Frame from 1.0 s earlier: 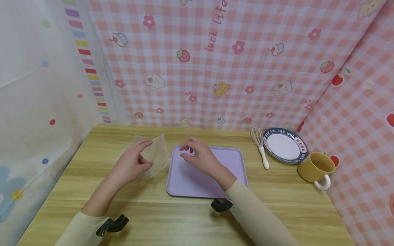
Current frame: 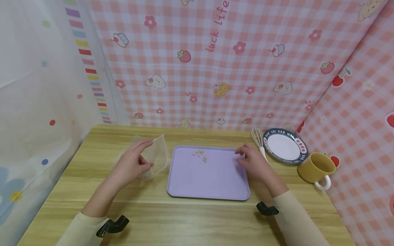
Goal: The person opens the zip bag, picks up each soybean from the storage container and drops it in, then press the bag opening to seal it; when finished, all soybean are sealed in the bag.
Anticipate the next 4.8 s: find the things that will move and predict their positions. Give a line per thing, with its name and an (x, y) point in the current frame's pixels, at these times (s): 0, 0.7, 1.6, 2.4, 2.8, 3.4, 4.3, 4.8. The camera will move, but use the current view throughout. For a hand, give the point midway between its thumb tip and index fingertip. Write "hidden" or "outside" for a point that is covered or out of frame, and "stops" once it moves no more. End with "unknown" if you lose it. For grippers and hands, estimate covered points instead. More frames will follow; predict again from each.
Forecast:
small yellow soybean: (239, 160) (239, 159) (240, 160) (233, 156) (211, 150) (172, 150) (158, 146) (153, 166)
right hand: (234, 155) (236, 158) (237, 159) (230, 156) (210, 151) (174, 150) (159, 147) (166, 147)

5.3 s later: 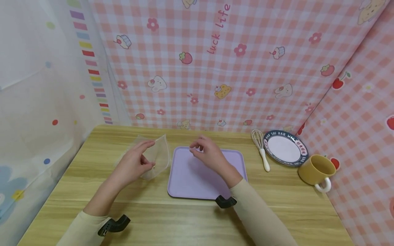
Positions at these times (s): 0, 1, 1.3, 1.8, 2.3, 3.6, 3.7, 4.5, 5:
small yellow soybean: hidden (206, 161) (205, 162) (205, 162) (205, 163) (184, 156) (181, 155) (162, 150) (154, 169)
right hand: (190, 148) (205, 161) (204, 162) (204, 162) (203, 163) (184, 156) (181, 155) (163, 150) (165, 151)

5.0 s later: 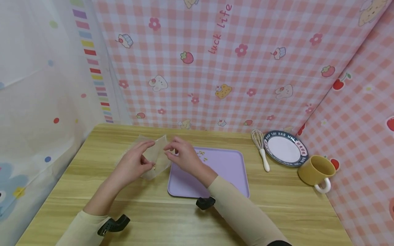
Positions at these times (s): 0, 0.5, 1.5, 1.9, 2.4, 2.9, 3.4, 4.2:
small yellow soybean: hidden hidden (207, 159) (207, 159) (207, 159) (206, 159) (207, 159) (191, 152)
right hand: (166, 150) (186, 149) (207, 154) (206, 157) (205, 158) (205, 157) (206, 158) (191, 152)

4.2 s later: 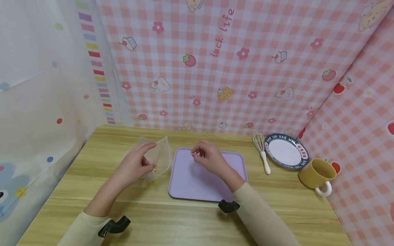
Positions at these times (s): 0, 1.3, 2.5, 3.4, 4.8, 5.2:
small yellow soybean: (192, 154) (161, 147) hidden hidden hidden hidden
small yellow soybean: hidden hidden hidden (206, 163) (203, 163) (193, 159)
right hand: (192, 153) (163, 148) (196, 151) (205, 161) (202, 162) (193, 158)

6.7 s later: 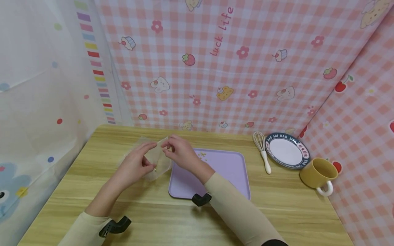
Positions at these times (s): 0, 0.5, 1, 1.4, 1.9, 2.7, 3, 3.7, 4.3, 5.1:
small yellow soybean: hidden hidden hidden hidden (206, 160) (206, 160) (206, 160) (204, 158) (187, 154) (163, 152)
right hand: (164, 148) (164, 149) (174, 149) (191, 149) (205, 154) (205, 159) (205, 159) (203, 158) (187, 154) (164, 151)

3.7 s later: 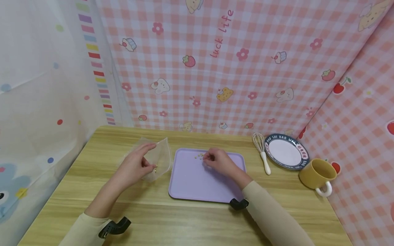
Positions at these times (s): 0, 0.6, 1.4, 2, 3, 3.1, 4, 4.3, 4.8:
small yellow soybean: (204, 159) (187, 155) (163, 152) hidden hidden hidden hidden hidden hidden
right hand: (203, 159) (187, 154) (165, 151) (163, 148) (181, 149) (186, 148) (204, 151) stops

